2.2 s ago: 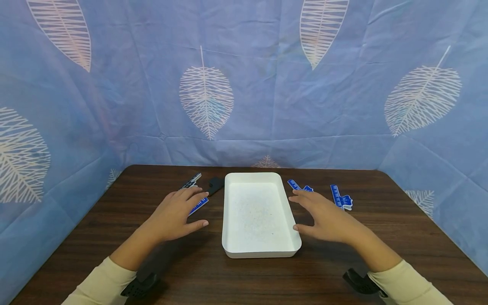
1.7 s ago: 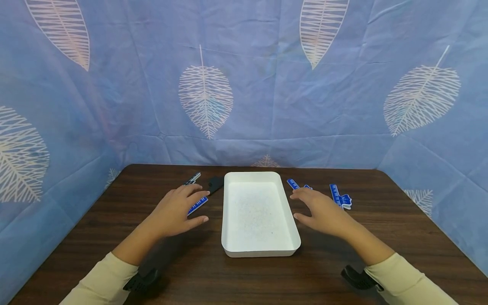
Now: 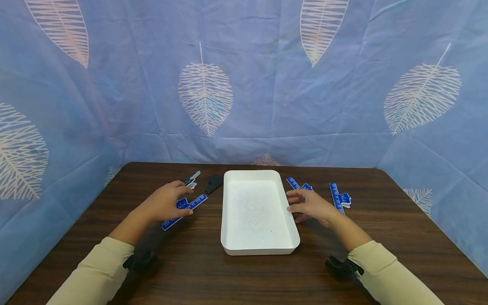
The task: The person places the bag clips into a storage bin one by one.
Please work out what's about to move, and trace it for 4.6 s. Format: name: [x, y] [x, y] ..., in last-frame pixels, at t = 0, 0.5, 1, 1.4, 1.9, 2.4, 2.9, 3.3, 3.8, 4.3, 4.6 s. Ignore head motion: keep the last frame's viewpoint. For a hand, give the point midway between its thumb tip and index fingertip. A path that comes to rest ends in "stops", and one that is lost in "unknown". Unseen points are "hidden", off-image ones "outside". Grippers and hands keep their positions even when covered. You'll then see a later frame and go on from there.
blue piano-key bag clip: [185, 210] [185, 210] [184, 210] [184, 211] [184, 210] [185, 208] [188, 203] [194, 200] [202, 196] [213, 193] [220, 191]
left hand: [198, 203] [194, 207] [194, 211] [194, 210] [194, 210] [194, 209] [197, 204] [203, 201] [210, 197] [221, 194] [229, 192]

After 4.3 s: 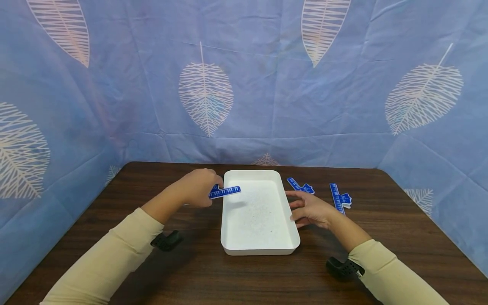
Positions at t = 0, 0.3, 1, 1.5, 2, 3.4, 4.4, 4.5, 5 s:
blue piano-key bag clip: [213, 193] [220, 191] [231, 191] [240, 191] [248, 193] [255, 201] stops
left hand: [221, 194] [229, 192] [241, 193] [249, 194] [257, 196] [262, 202] [267, 196] [266, 196] [261, 193]

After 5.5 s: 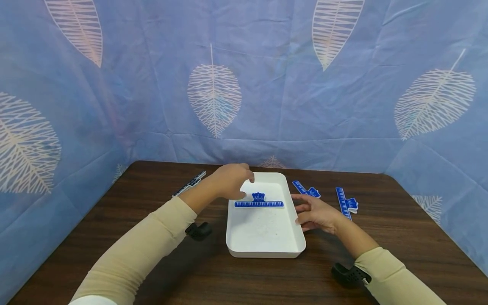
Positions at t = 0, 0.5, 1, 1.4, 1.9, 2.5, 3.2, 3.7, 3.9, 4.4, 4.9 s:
left hand: [255, 190] [243, 187] [230, 182] [223, 183] [221, 185] [227, 186] [230, 183] [230, 181] [229, 182] [224, 185] [220, 184]

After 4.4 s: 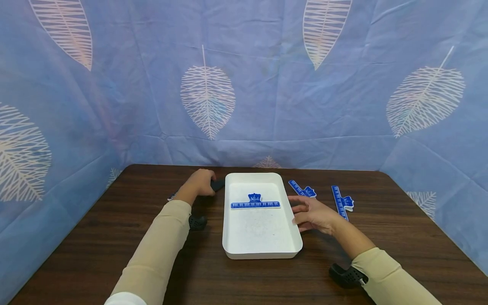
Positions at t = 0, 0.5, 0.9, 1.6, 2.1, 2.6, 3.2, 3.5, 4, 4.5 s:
plain black bag clip: [215, 186] [212, 186] [209, 185] [205, 182] [215, 180] [224, 178] [237, 181] [244, 183] [252, 185] [257, 190]
left hand: [220, 186] [216, 186] [213, 184] [211, 182] [221, 181] [230, 179] [242, 182] [249, 183] [258, 187] [263, 191]

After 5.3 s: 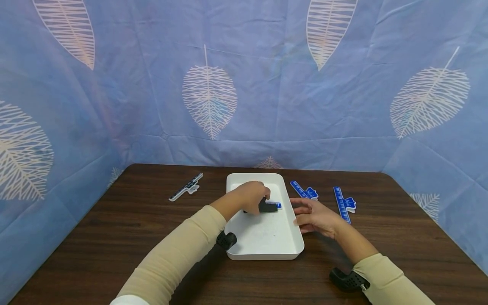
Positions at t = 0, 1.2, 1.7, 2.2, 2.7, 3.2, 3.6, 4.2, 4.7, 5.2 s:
left hand: [269, 206] [267, 193] [257, 189] [245, 185] [231, 185] [217, 186] [207, 188] [194, 188] [194, 187] [198, 189]

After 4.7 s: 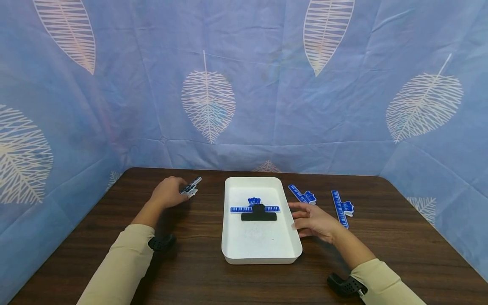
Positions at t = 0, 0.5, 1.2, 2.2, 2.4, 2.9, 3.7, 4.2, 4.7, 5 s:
black-and-white piano-key bag clip: [187, 190] [186, 191] [187, 191] [192, 192] [192, 193] [195, 190] [203, 188] [211, 189] [217, 190] [222, 189]
left hand: [193, 191] [197, 192] [198, 192] [201, 195] [202, 195] [206, 193] [214, 191] [219, 190] [226, 190] [231, 191]

